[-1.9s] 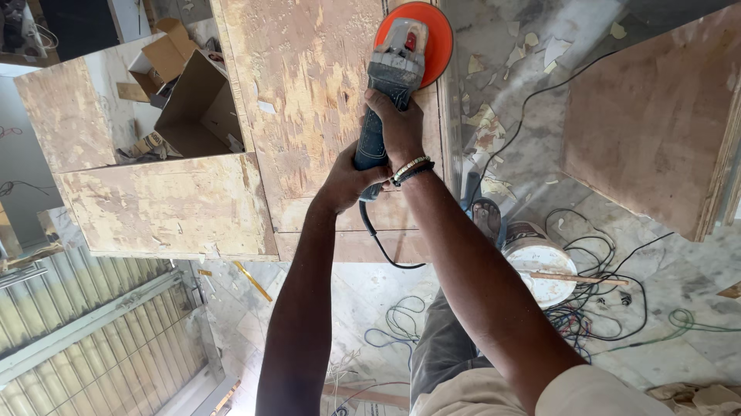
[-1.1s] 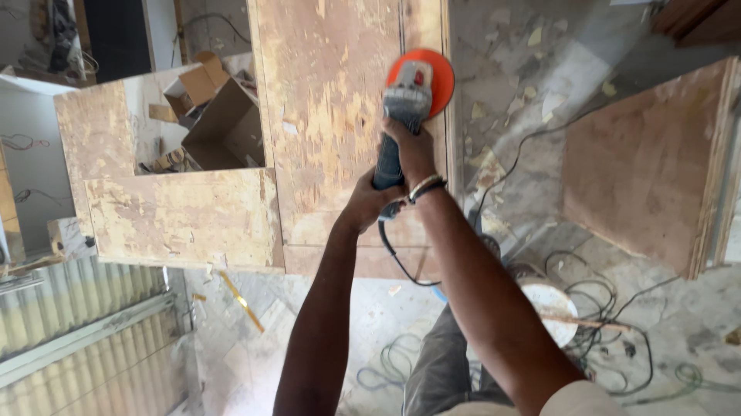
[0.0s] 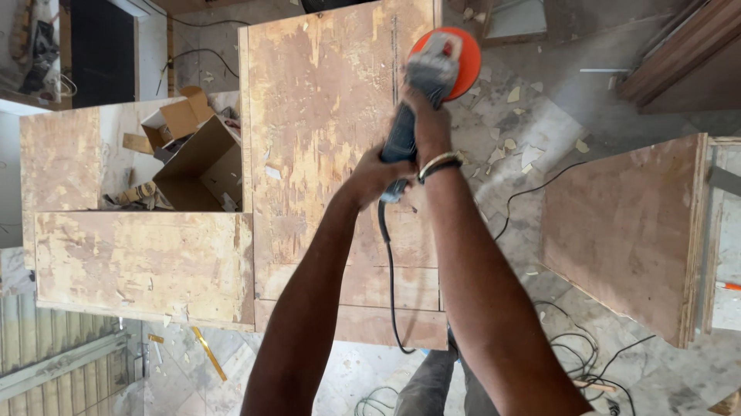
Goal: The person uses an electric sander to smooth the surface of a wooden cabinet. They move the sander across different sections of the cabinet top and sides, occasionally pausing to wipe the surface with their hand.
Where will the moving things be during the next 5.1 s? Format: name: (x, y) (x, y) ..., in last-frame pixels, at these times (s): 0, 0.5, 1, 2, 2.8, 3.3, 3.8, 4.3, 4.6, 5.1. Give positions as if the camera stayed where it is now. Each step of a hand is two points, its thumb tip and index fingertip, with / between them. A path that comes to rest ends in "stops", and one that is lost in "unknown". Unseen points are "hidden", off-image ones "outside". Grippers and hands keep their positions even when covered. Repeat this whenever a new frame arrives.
blue electric sander with orange disc: (419, 104) (378, 180) (371, 251) (410, 44) (413, 11) (392, 91) (385, 261) (390, 356) (380, 332) (388, 312)
left hand: (415, 171)/(411, 157) (385, 250)/(380, 233) (383, 317)/(380, 298) (414, 109)/(411, 106) (421, 73)/(417, 73) (408, 153)/(405, 147) (412, 320)/(408, 305) (431, 412)/(430, 397) (418, 380)/(419, 367) (425, 362)/(427, 346)
right hand: (406, 88)/(404, 101) (360, 179)/(363, 178) (356, 252)/(357, 248) (398, 25)/(397, 42) outside/(398, 7) (376, 76)/(377, 90) (368, 266)/(370, 265) (374, 371)/(378, 366) (364, 344)/(367, 344) (377, 319)/(376, 319)

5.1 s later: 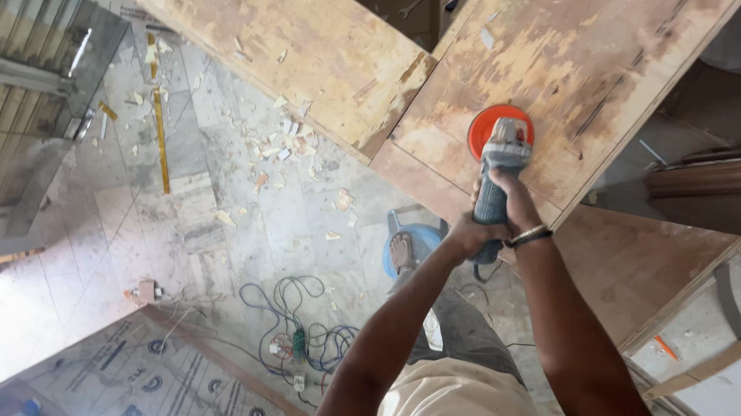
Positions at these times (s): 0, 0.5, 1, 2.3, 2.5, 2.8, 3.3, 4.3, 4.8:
blue electric sander with orange disc: (499, 176) (450, 163) (430, 148) (432, 193) (382, 195) (364, 203) (362, 189) (405, 203) (387, 216)
left hand: (506, 232)/(500, 226) (473, 216)/(472, 214) (456, 197)/(458, 197) (460, 243)/(455, 235) (416, 239)/(416, 234) (402, 246)/(401, 239) (399, 236)/(399, 230) (430, 260)/(430, 252) (412, 270)/(414, 262)
right hand: (493, 173)/(482, 176) (444, 160)/(437, 167) (425, 145)/(421, 150) (422, 196)/(416, 196) (370, 199)/(370, 199) (351, 209)/(354, 210) (348, 193)/(350, 193) (394, 208)/(391, 210) (372, 222)/(372, 220)

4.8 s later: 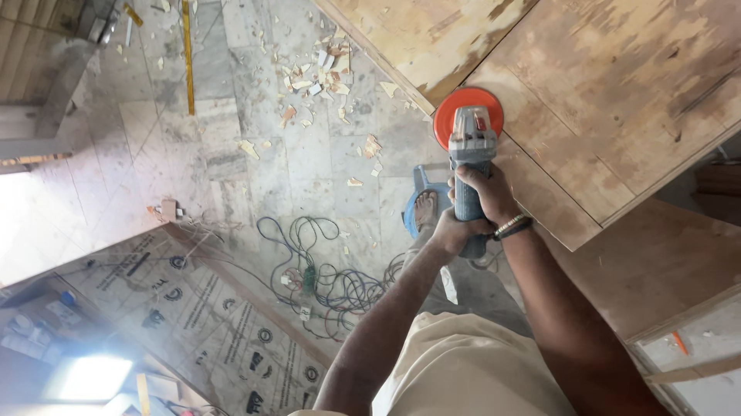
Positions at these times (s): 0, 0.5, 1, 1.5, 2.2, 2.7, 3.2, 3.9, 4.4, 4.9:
blue electric sander with orange disc: (470, 165) (467, 158) (487, 120) (603, 159) (694, 86) outside outside (659, 112) (683, 79) (631, 45)
left hand: (489, 227)/(488, 219) (487, 222)/(486, 211) (503, 182)/(503, 177) (597, 224)/(589, 220) (660, 152)/(650, 150) (671, 16)/(662, 27) outside/(725, 166) (648, 180)/(639, 177) (672, 150)/(660, 150) (646, 111)/(637, 115)
right hand: (457, 170)/(454, 168) (456, 165)/(453, 163) (479, 119)/(474, 121) (598, 155)/(587, 160) (700, 73)/(672, 79) outside outside/(738, 92) (668, 99)/(642, 110) (693, 63)/(662, 76) (630, 36)/(607, 52)

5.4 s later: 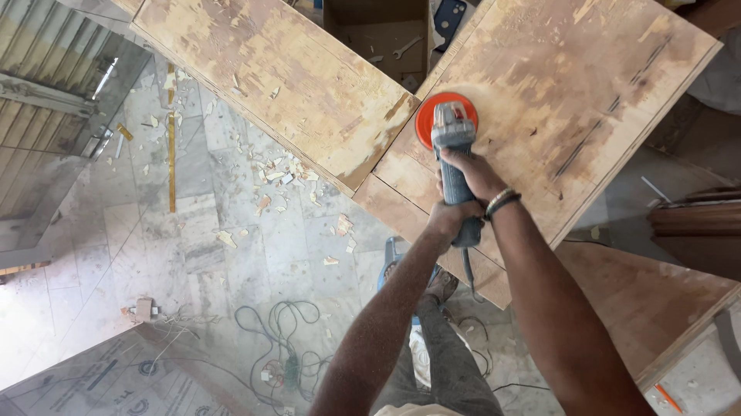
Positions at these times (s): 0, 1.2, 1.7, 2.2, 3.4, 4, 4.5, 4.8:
blue electric sander with orange disc: (455, 158) (426, 169) (443, 112) (408, 163) (436, 192) (413, 205) (409, 220) (390, 226)
left hand: (480, 210)/(479, 209) (464, 215)/(460, 214) (474, 162)/(472, 166) (445, 206)/(446, 208) (462, 243)/(463, 244) (447, 252)/(447, 249) (442, 270)/(442, 267) (426, 278)/(426, 272)
right hand: (446, 153)/(444, 164) (418, 163)/(418, 173) (434, 99)/(429, 113) (398, 159)/(399, 168) (425, 185)/(422, 193) (402, 204)/(402, 208) (395, 221)/(398, 221) (375, 231)/(377, 232)

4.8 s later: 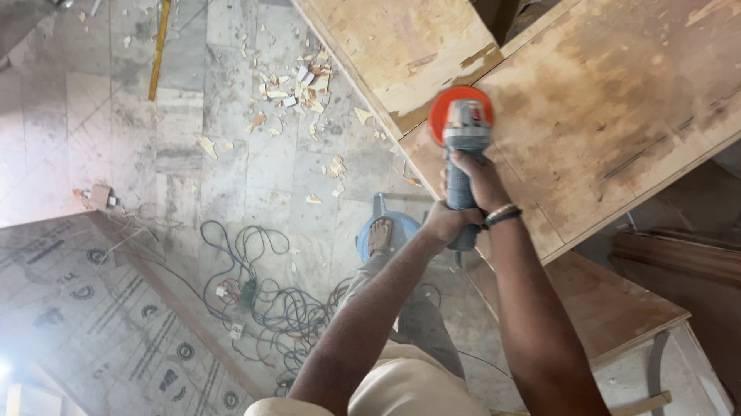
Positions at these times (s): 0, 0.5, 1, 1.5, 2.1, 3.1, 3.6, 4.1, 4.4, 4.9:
blue electric sander with orange disc: (463, 157) (468, 179) (418, 177) (451, 163) (450, 150) (461, 161) (454, 255) (463, 329) (471, 360) (453, 289)
left hand: (482, 219)/(479, 215) (482, 240)/(479, 232) (442, 230)/(442, 224) (472, 216)/(469, 207) (473, 200)/(472, 197) (480, 215)/(480, 213) (473, 313)/(469, 301) (466, 387)/(464, 370) (460, 413)/(460, 396) (444, 343)/(445, 335)
right hand: (454, 155)/(448, 160) (458, 175)/(453, 180) (408, 177)/(406, 176) (443, 161)/(437, 162) (444, 145)/(437, 150) (455, 156)/(449, 164) (447, 259)/(443, 258) (456, 331)/(451, 325) (469, 358)/(461, 350) (448, 287)/(442, 284)

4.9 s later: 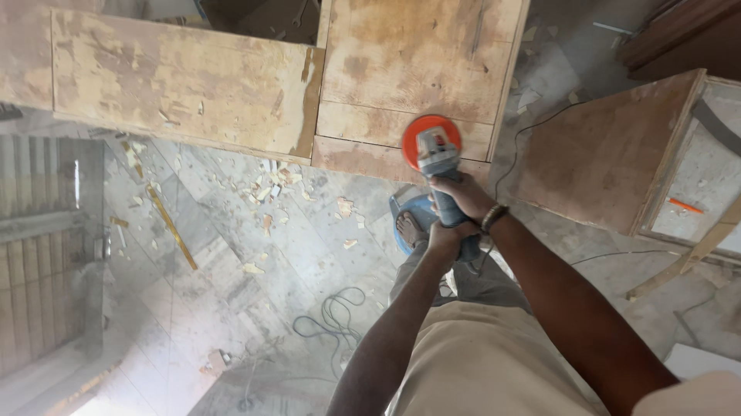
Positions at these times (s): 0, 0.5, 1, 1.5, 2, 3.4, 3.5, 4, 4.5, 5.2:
blue electric sander with orange disc: (443, 183) (454, 189) (505, 137) (505, 40) outside outside outside outside outside outside
left hand: (475, 229)/(473, 223) (480, 235)/(478, 228) (510, 197)/(497, 187) (484, 90)/(482, 89) (344, 4)/(304, 3) (496, 29)/outside (495, 26)/outside outside (509, 26)/outside unknown
right hand: (433, 181)/(433, 186) (445, 184)/(441, 188) (488, 141)/(479, 141) (495, 31)/(490, 33) outside outside outside outside outside outside

